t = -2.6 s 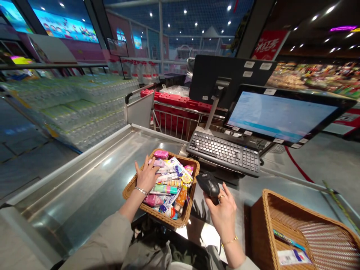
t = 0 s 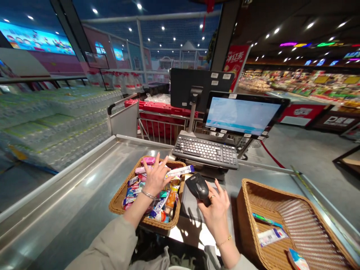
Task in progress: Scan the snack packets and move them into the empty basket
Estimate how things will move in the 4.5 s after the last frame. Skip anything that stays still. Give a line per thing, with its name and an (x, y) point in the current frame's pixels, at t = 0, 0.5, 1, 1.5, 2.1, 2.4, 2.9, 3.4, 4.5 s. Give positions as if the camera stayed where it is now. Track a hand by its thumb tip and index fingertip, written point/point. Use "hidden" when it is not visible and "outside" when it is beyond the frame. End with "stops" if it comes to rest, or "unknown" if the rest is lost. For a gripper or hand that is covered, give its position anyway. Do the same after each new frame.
black handheld barcode scanner: (199, 188) (203, 190) (204, 191) (207, 190) (225, 190) (238, 194) (266, 204) (325, 237) (302, 225)
white and purple snack packet: (180, 172) (186, 172) (187, 171) (191, 170) (203, 169) (212, 171) (231, 178) (254, 196) (260, 224)
left hand: (172, 176)/(169, 173) (178, 176)/(175, 173) (180, 175)/(177, 172) (184, 173)/(181, 171) (196, 172)/(193, 169) (204, 174)/(201, 171) (225, 180)/(221, 176) (248, 191)/(245, 188) (247, 236)/(250, 206)
right hand: (202, 200)/(200, 191) (207, 203)/(204, 192) (208, 203)/(205, 192) (210, 201)/(209, 192) (226, 202)/(227, 193) (237, 205)/(239, 197) (262, 215)/(266, 210) (314, 241)/(318, 244) (294, 231)/(297, 235)

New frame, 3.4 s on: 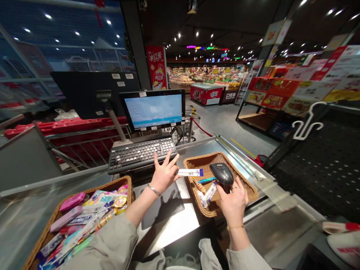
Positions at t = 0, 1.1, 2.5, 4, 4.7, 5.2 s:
black handheld barcode scanner: (222, 175) (213, 176) (130, 211) (133, 209) (133, 206) (128, 208)
white and purple snack packet: (190, 173) (204, 188) stops
white and purple snack packet: hidden hidden (86, 232) (89, 223) (94, 217) (101, 204)
left hand: (180, 173)/(178, 171) (191, 208)/(188, 183) (86, 238)/(82, 232) (89, 222)/(89, 220) (89, 226)/(90, 224) (93, 217)/(91, 215)
right hand: (218, 182)/(222, 182) (209, 184)/(214, 184) (131, 222)/(135, 214) (133, 220)/(137, 213) (134, 216)/(137, 210) (132, 217)/(132, 211)

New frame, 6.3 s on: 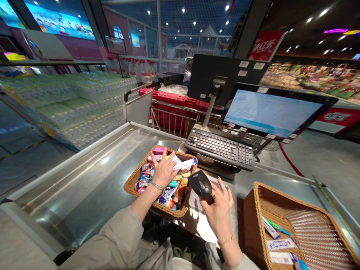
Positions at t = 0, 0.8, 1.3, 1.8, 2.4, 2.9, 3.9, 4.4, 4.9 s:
black handheld barcode scanner: (201, 186) (211, 187) (229, 192) (250, 200) (293, 223) (346, 261) (312, 228) (253, 197) (223, 187)
white and purple snack packet: (185, 164) (192, 165) (209, 168) (227, 173) (258, 187) (283, 204) (289, 251) stops
left hand: (178, 169)/(176, 167) (184, 169)/(183, 168) (199, 171)/(198, 169) (215, 175)/(214, 172) (242, 184)/(241, 182) (263, 195)/(264, 194) (246, 190)/(254, 181) (207, 183)/(210, 172) (180, 175)/(181, 167)
right hand: (204, 197)/(203, 189) (212, 198)/(213, 192) (230, 204)/(231, 197) (249, 212)/(251, 206) (289, 233)/(292, 231) (334, 265)/(339, 268) (302, 234)/(309, 235) (248, 206)/(252, 202) (221, 197)/(224, 195)

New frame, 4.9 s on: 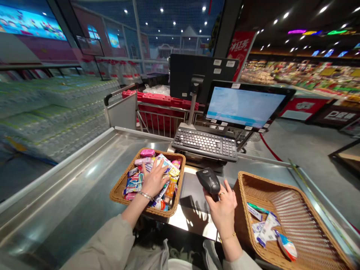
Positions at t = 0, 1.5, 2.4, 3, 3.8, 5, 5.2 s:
black handheld barcode scanner: (209, 181) (204, 183) (197, 187) (196, 187) (195, 186) (200, 187) (204, 186)
yellow round lollipop: (175, 173) (175, 173) (177, 171) (179, 170) (180, 169) (184, 169) (187, 168)
left hand: (168, 176)/(169, 168) (165, 174)/(165, 178) (166, 170)/(166, 171) (168, 168)/(167, 170) (169, 167)/(168, 169) (172, 167)/(172, 168) (176, 166)/(176, 167)
right hand: (207, 191)/(210, 188) (201, 191)/(204, 189) (201, 197)/(200, 190) (200, 197)/(198, 188) (200, 196)/(197, 188) (205, 198)/(202, 189) (208, 198)/(206, 188)

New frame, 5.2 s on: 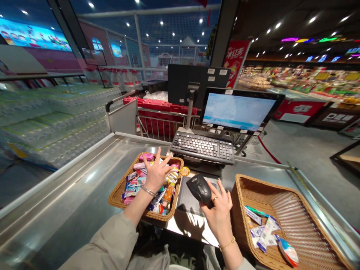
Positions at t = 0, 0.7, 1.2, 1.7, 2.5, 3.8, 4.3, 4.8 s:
black handheld barcode scanner: (200, 189) (219, 192) (236, 197) (272, 211) (325, 249) (210, 183) (192, 186) (188, 188)
yellow round lollipop: (184, 171) (200, 173) (212, 175) (226, 183) (257, 223) stops
left hand: (173, 169)/(173, 171) (192, 168)/(191, 169) (208, 170)/(206, 170) (227, 177)/(224, 176) (262, 193)/(269, 182) (173, 178)/(174, 167) (158, 186)/(158, 174) (156, 185)/(157, 178)
right hand: (204, 200)/(202, 191) (221, 204)/(221, 194) (238, 209)/(239, 199) (266, 219)/(273, 214) (312, 250)/(319, 255) (208, 192)/(212, 186) (190, 194)/(193, 190) (187, 197)/(189, 192)

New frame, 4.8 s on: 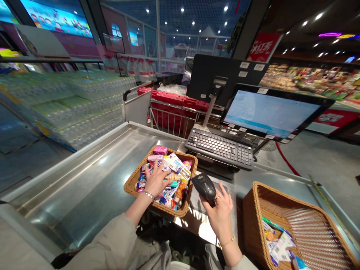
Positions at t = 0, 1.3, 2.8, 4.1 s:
black handheld barcode scanner: (205, 188) (208, 190) (200, 192) (200, 194)
yellow patterned candy tube: (174, 177) (174, 179) (179, 172) (180, 171)
left hand: (170, 180)/(171, 172) (171, 181)/(169, 179) (175, 172)/(176, 170) (176, 171)/(176, 169)
right hand: (204, 197)/(206, 192) (207, 199)/(209, 193) (205, 201)/(203, 191) (206, 203)/(202, 191)

